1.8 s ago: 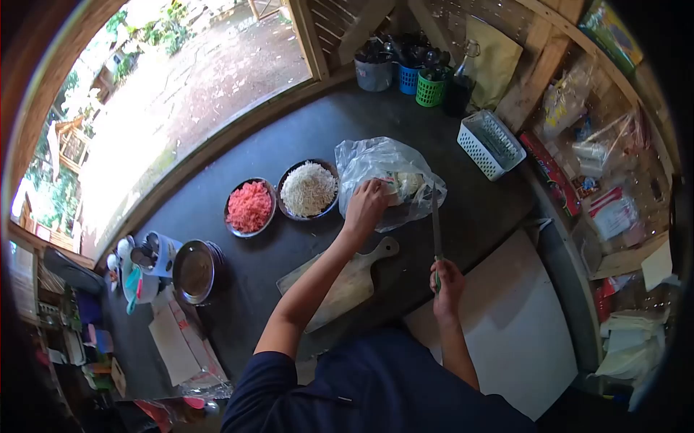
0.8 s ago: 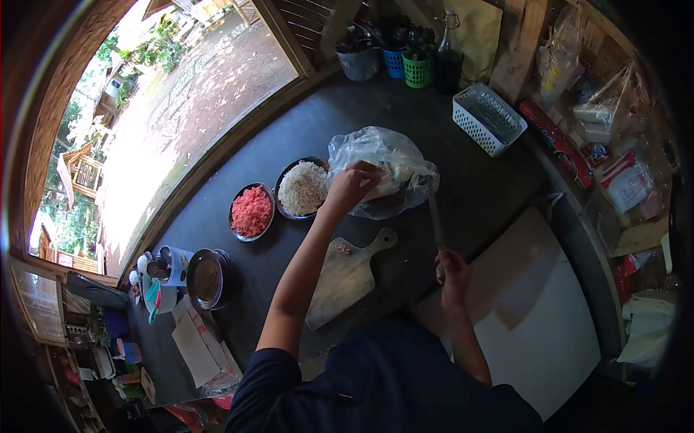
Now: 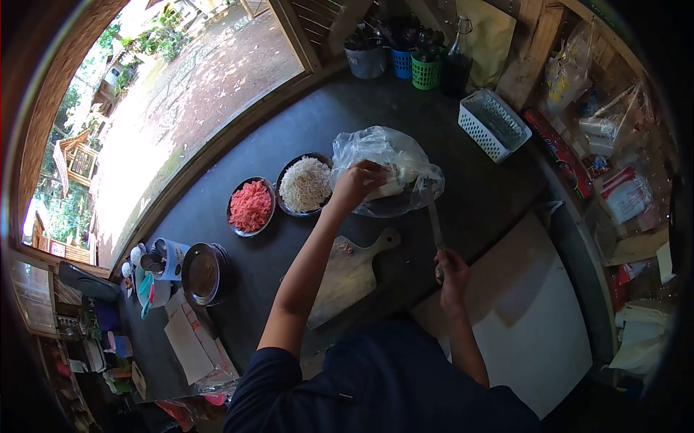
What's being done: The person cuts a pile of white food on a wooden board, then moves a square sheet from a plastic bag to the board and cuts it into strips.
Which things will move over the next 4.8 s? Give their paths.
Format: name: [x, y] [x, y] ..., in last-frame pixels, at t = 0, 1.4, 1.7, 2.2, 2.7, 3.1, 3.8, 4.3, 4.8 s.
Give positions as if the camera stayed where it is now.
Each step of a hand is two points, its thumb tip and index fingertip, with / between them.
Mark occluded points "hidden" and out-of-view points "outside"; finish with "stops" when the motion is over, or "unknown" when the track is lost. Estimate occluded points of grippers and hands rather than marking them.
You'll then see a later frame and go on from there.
green-handled knife: [437, 233] [444, 238] [446, 241] [451, 246] [427, 242] [406, 218] [413, 178] [408, 136] [387, 153]
square white wrapper sheet: [386, 183] [386, 180] [387, 180] [377, 213] [328, 260] [320, 283] [318, 292] stops
folded white wrapper sheet: hidden hidden hidden [393, 230] [408, 267] [409, 266] [402, 237] [387, 181] [377, 190]
left hand: [383, 183]/[385, 175] [375, 185]/[381, 174] [374, 187]/[383, 170] [365, 216]/[366, 214] [313, 256]/[319, 255] [308, 277]/[306, 273] [301, 291]/[297, 284] [305, 289]/[291, 277] [305, 289]/[298, 279]
right hand: [440, 252]/[438, 250] [446, 262]/[443, 260] [448, 267]/[444, 266] [452, 268]/[448, 267] [429, 266]/[428, 268] [403, 257]/[423, 247] [402, 223]/[414, 224] [395, 170]/[406, 171] [383, 193]/[394, 182]

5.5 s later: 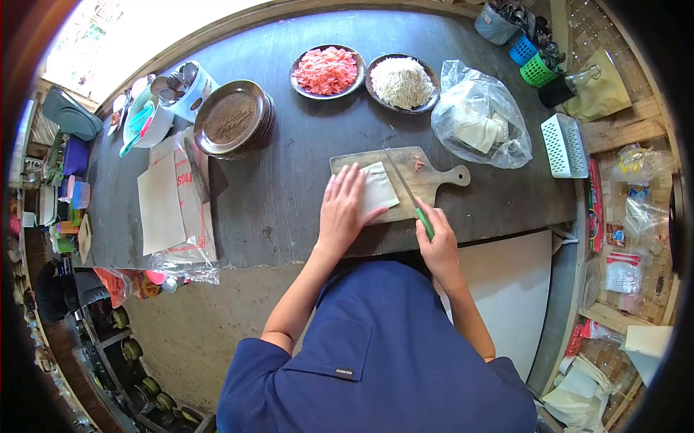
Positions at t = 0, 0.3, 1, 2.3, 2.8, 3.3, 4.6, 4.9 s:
green-handled knife: [410, 195] [411, 201] [399, 198] [391, 201] [392, 198] [394, 201] [404, 215] [406, 219]
left hand: [379, 204]/[358, 171] [360, 200]/[336, 171] [382, 213]/[375, 184] [385, 210]/[371, 172] [369, 178]/[377, 155] [370, 176]/[381, 156] [378, 191]/[383, 174] [380, 192]/[384, 175]
right hand: [418, 222]/[420, 197] [417, 227]/[421, 202] [412, 224]/[409, 201] [403, 233]/[398, 203] [407, 229]/[395, 197] [410, 232]/[398, 201] [415, 244]/[405, 212] [415, 247]/[408, 218]

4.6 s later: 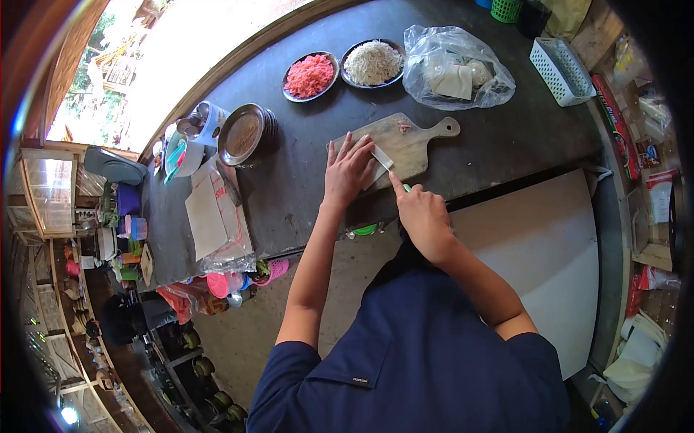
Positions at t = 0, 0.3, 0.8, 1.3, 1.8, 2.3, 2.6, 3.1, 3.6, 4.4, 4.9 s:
green-handled knife: [393, 174] [395, 178] [404, 188] [404, 184] [387, 172] [376, 173] [376, 172] [365, 168] [368, 171] [373, 172] [379, 177]
left hand: [371, 161]/[371, 144] [373, 162]/[372, 145] [373, 162]/[371, 144] [370, 172]/[352, 152] [370, 175]/[356, 153] [369, 175]/[354, 153] [368, 175]/[354, 153] [368, 176]/[353, 152] [366, 175]/[353, 153] [365, 169]/[362, 141] [367, 169]/[370, 154]
right hand: [411, 199]/[393, 172] [411, 203]/[398, 176] [427, 222]/[413, 194] [430, 210]/[412, 183] [411, 194]/[392, 169] [393, 193]/[378, 170] [393, 193]/[377, 170] [378, 184]/[369, 165] [386, 195]/[372, 170] [394, 199]/[380, 173] [399, 205]/[384, 178]

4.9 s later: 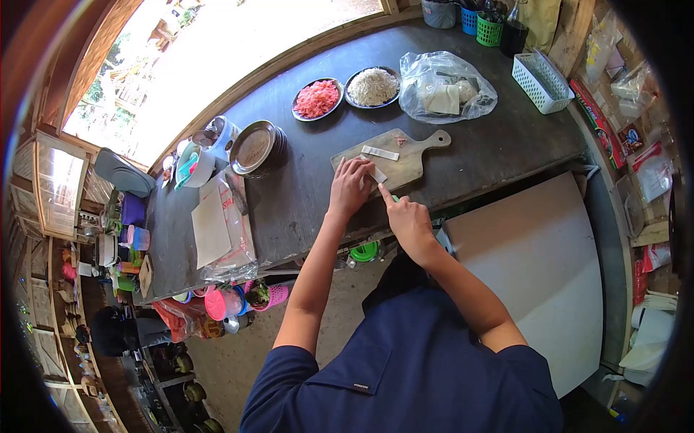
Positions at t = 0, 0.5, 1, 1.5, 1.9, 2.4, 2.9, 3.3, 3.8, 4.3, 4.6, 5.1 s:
green-handled knife: [378, 183] [382, 188] [391, 194] [387, 181] [377, 177] [369, 179] [364, 176] [361, 177] [370, 182] [374, 183] [377, 187] [391, 195]
left hand: [368, 178]/[371, 163] [366, 179]/[371, 164] [368, 177]/[364, 158] [368, 193]/[349, 171] [370, 189]/[350, 170] [363, 186]/[351, 168] [358, 185]/[349, 164] [356, 177]/[356, 160] [356, 177]/[357, 165] [355, 175]/[357, 165] [357, 175]/[358, 166] [357, 175]/[351, 163]
right hand: [397, 208]/[384, 184] [403, 213]/[387, 188] [416, 225]/[398, 198] [411, 204]/[393, 180] [399, 199]/[382, 176] [391, 199]/[372, 178] [376, 188]/[370, 178] [378, 197]/[368, 179] [390, 199]/[373, 179] [396, 202]/[379, 183] [400, 208]/[383, 187] [420, 221]/[398, 197]

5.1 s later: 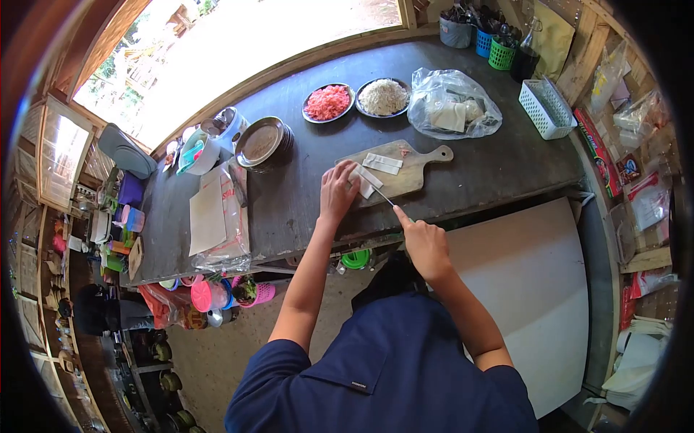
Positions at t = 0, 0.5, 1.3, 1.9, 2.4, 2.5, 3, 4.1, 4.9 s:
green-handled knife: [390, 202] [379, 188] [372, 186] [368, 188] [370, 190] [369, 191] [374, 193] [378, 196] [388, 209]
right hand: [417, 230]/[397, 205] [396, 207]/[384, 189] [387, 205]/[375, 185] [385, 200]/[370, 185] [389, 209]/[373, 189] [388, 208]/[372, 188] [393, 213]/[377, 192] [399, 218]/[383, 196] [415, 239]/[396, 215]

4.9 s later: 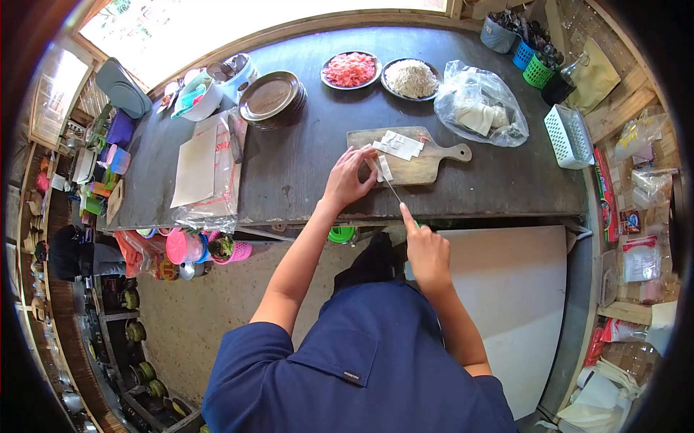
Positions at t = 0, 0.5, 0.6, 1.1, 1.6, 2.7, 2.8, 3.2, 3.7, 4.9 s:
green-handled knife: [397, 197] [414, 188] [418, 181] [415, 162] [426, 172] [419, 126] [421, 127] [420, 126] [419, 127] [415, 116]
square white wrapper sheet: [381, 168] [371, 157] [370, 155] [368, 153] [365, 153] [372, 165] stops
left hand: [374, 172]/[374, 149] [375, 167]/[362, 137] [375, 167]/[362, 139] [371, 154]/[363, 145] [370, 145]/[365, 136] [388, 143]/[385, 131] [387, 145]/[384, 134] [387, 147]/[380, 138] [385, 149]/[381, 140] [385, 131]/[383, 125]
right hand: [418, 234]/[404, 205] [424, 218]/[422, 195] [426, 211]/[426, 186] [424, 189]/[423, 168] [432, 196]/[434, 174] [414, 154]/[430, 153] [413, 155]/[429, 155] [411, 155]/[425, 154] [410, 155]/[423, 152] [414, 141]/[424, 139]

